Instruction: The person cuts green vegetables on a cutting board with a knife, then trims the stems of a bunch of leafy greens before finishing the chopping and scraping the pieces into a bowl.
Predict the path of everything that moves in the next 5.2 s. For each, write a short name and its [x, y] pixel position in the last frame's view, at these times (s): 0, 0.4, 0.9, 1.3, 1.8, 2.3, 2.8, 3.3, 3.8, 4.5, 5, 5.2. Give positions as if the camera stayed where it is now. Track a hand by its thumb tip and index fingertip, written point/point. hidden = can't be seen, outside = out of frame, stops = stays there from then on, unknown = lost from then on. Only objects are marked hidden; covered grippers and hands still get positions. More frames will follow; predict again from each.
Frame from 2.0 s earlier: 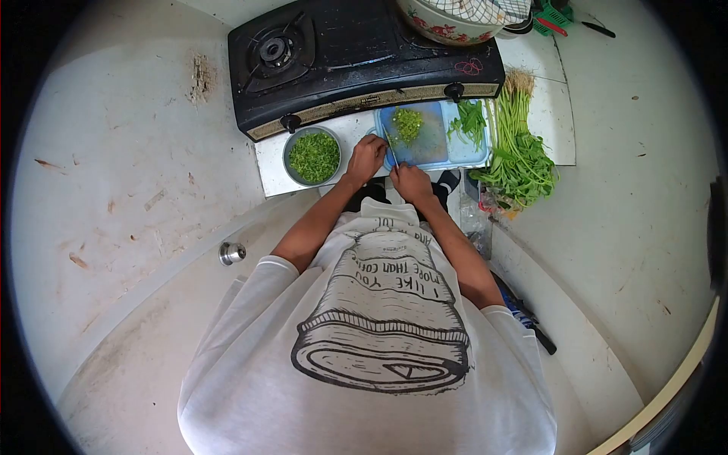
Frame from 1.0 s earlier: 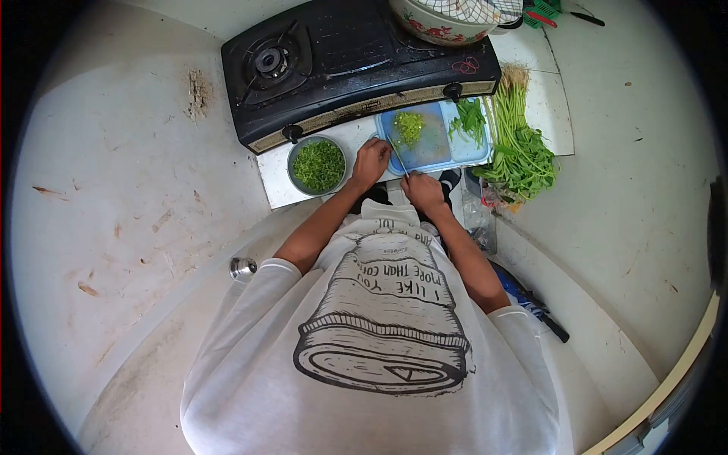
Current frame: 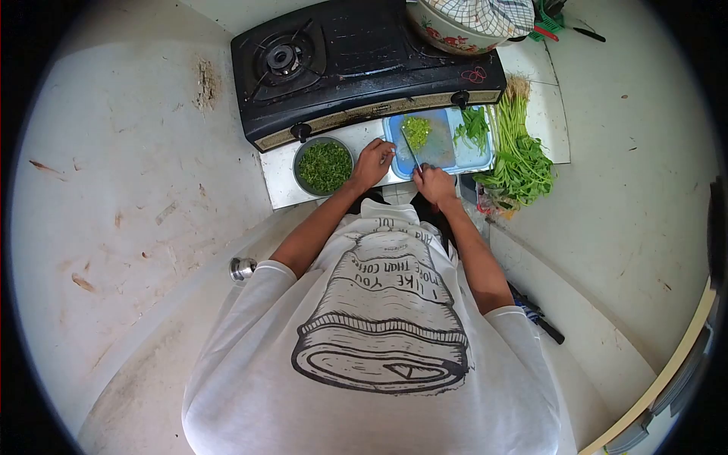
red-handled kitchen knife: [413, 156] [419, 154] [435, 164] [444, 171] [421, 154] [447, 160] [434, 138] [439, 147] [437, 142] [434, 144] [439, 142] [444, 142]
left hand: [393, 155]/[395, 148] [407, 177]/[430, 159] [409, 162]/[432, 142] [411, 153]/[421, 128] [390, 143]/[389, 133] [401, 162]/[397, 152] [399, 183]/[396, 176] [395, 179]/[392, 172] [394, 174]/[392, 164] [402, 164]/[396, 149] [418, 153]/[415, 133] [419, 148]/[416, 129]
right hand: [414, 172]/[425, 174] [423, 170]/[439, 168] [436, 182]/[454, 179] [449, 188]/[460, 188] [433, 164]/[441, 161] [461, 163]/[464, 155] [450, 140]/[452, 131] [454, 149]/[457, 140] [450, 147]/[454, 137] [452, 149]/[453, 139] [458, 152]/[458, 142] [463, 155]/[464, 145]

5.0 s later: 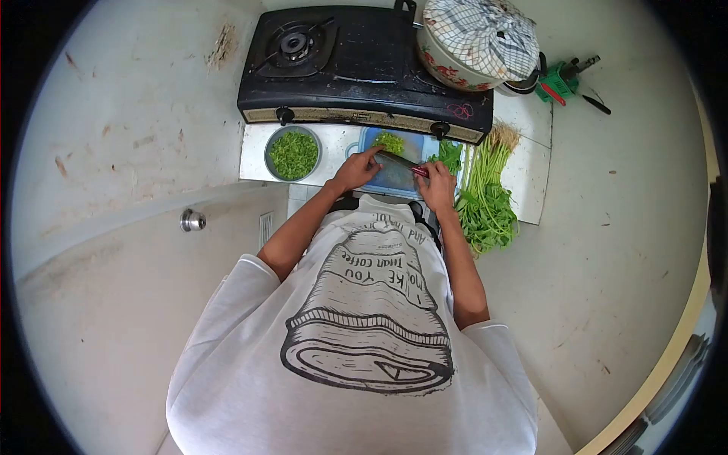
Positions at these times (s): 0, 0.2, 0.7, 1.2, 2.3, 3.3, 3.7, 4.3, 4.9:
red-handled kitchen knife: [405, 163] [409, 164] [440, 204] [458, 230] [466, 234] [408, 182] [394, 174] [391, 178] [384, 174]
small leafy green sprig: hidden hidden hidden hidden [449, 171] [366, 172] [368, 167] stops
left hand: [380, 167]/[384, 148] [382, 162]/[387, 144] [403, 159]/[408, 152] [435, 172]/[443, 170] [454, 173]/[456, 170] [365, 175]/[367, 169] [366, 170]/[369, 166] stops
right hand: [419, 178]/[423, 168] [424, 181]/[428, 173] [439, 214]/[445, 211] [454, 239]/[459, 240] [461, 241]/[465, 240] [420, 198]/[423, 194] [403, 186]/[410, 182] [397, 192]/[406, 189] [388, 186]/[399, 184]

